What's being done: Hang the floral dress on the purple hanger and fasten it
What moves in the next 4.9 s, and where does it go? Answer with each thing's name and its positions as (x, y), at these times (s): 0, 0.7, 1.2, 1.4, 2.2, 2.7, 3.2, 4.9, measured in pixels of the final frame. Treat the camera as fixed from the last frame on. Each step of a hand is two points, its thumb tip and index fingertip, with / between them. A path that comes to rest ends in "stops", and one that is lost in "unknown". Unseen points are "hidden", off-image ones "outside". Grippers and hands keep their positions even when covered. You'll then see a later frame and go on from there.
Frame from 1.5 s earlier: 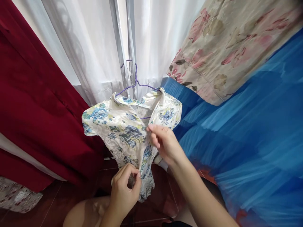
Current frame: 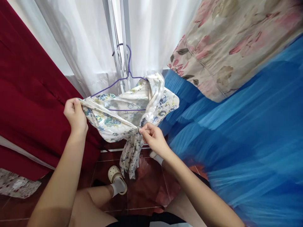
white dress with blue flowers: (133, 120) (149, 133) (141, 185) (146, 180) (144, 177) (136, 168) (122, 134) (136, 123)
left hand: (75, 97)/(80, 100) (125, 130)/(128, 131) (141, 141)/(142, 142) (139, 170)/(143, 166) (136, 180)/(139, 172) (114, 187)/(117, 184) (79, 115)/(83, 113) (88, 107)/(92, 108)
right hand: (139, 130)/(143, 135) (160, 148)/(164, 152) (137, 175)/(134, 168) (149, 153)/(147, 149) (136, 173)/(134, 162) (150, 125)/(150, 118) (146, 111)/(141, 105) (170, 104)/(159, 104)

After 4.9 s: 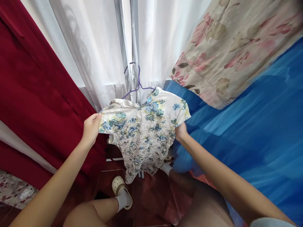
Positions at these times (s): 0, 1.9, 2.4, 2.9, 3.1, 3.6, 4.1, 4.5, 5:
white dress with blue flowers: (144, 129) hidden (121, 149) (120, 142) (127, 136) (133, 134) (130, 140) (131, 140) (130, 125)
purple wire hanger: (140, 92) hidden (133, 104) stops

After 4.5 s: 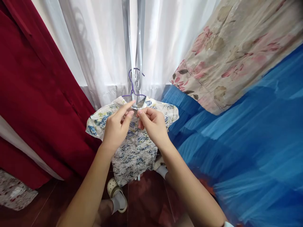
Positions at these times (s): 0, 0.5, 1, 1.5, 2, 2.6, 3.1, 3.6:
white dress with blue flowers: (133, 140) (131, 126) (142, 149) (150, 180) (156, 154) (143, 139) (136, 129) (139, 134)
left hand: (132, 114)/(134, 106) (78, 99)/(82, 99) (121, 132)/(122, 133) (151, 149)/(155, 150) (134, 154)/(134, 158) (106, 143)/(106, 146) (100, 95)/(104, 90) (100, 109)/(100, 111)
right hand: (138, 110)/(138, 118) (138, 130)/(141, 136) (154, 158)/(157, 164) (152, 169)/(147, 167) (166, 102)/(168, 105) (150, 102)/(150, 104) (152, 103)/(149, 103) (172, 109)/(164, 116)

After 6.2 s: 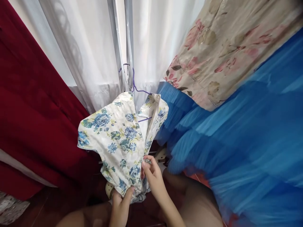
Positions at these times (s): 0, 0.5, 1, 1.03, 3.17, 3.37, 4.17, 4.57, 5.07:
white dress with blue flowers: (124, 142) (126, 143) (140, 131) (140, 131) (150, 136) (155, 135) (167, 178) (144, 164) (130, 135)
right hand: (143, 161)/(143, 159) (142, 166)/(146, 172) (142, 175)/(142, 182) (142, 174)/(143, 181) (157, 150)/(160, 154) (159, 154)/(159, 154) (187, 148)/(179, 157) (159, 131)/(159, 128) (148, 113)/(153, 118)

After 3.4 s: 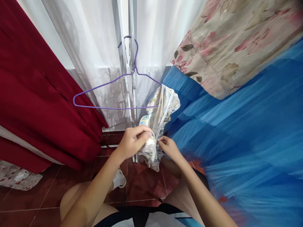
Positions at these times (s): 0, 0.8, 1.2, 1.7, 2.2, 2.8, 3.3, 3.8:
white dress with blue flowers: (156, 123) (165, 163) (143, 149) (130, 122) (132, 124) (142, 116) (141, 121) (142, 120)
left hand: (149, 133)/(150, 136) (149, 148)/(143, 156) (94, 136)/(98, 138) (90, 99)/(94, 101) (107, 86)/(113, 81) (107, 87)/(110, 88) (102, 89)/(101, 93) (103, 93)/(100, 92)
right hand: (158, 141)/(159, 141) (188, 136)/(179, 145) (160, 118)/(160, 115) (149, 100)/(155, 105) (146, 107)/(151, 111) (174, 80)/(178, 86) unknown

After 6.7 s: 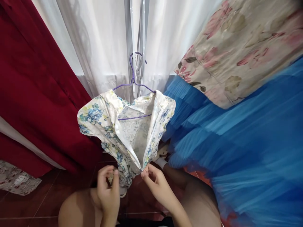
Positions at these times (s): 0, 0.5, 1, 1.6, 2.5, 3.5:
white dress with blue flowers: (128, 132) (129, 134) (128, 136) (134, 132) (135, 126) (154, 179)
left hand: (117, 170)/(113, 166) (133, 173)/(131, 179) (133, 178)/(133, 185) (119, 121)/(124, 107) (88, 114)/(90, 118) (158, 169)/(157, 160)
right hand: (143, 172)/(145, 179) (135, 163)/(137, 172) (135, 95)/(134, 105) (140, 102)/(141, 109) (138, 137)/(142, 142) (169, 154)/(164, 164)

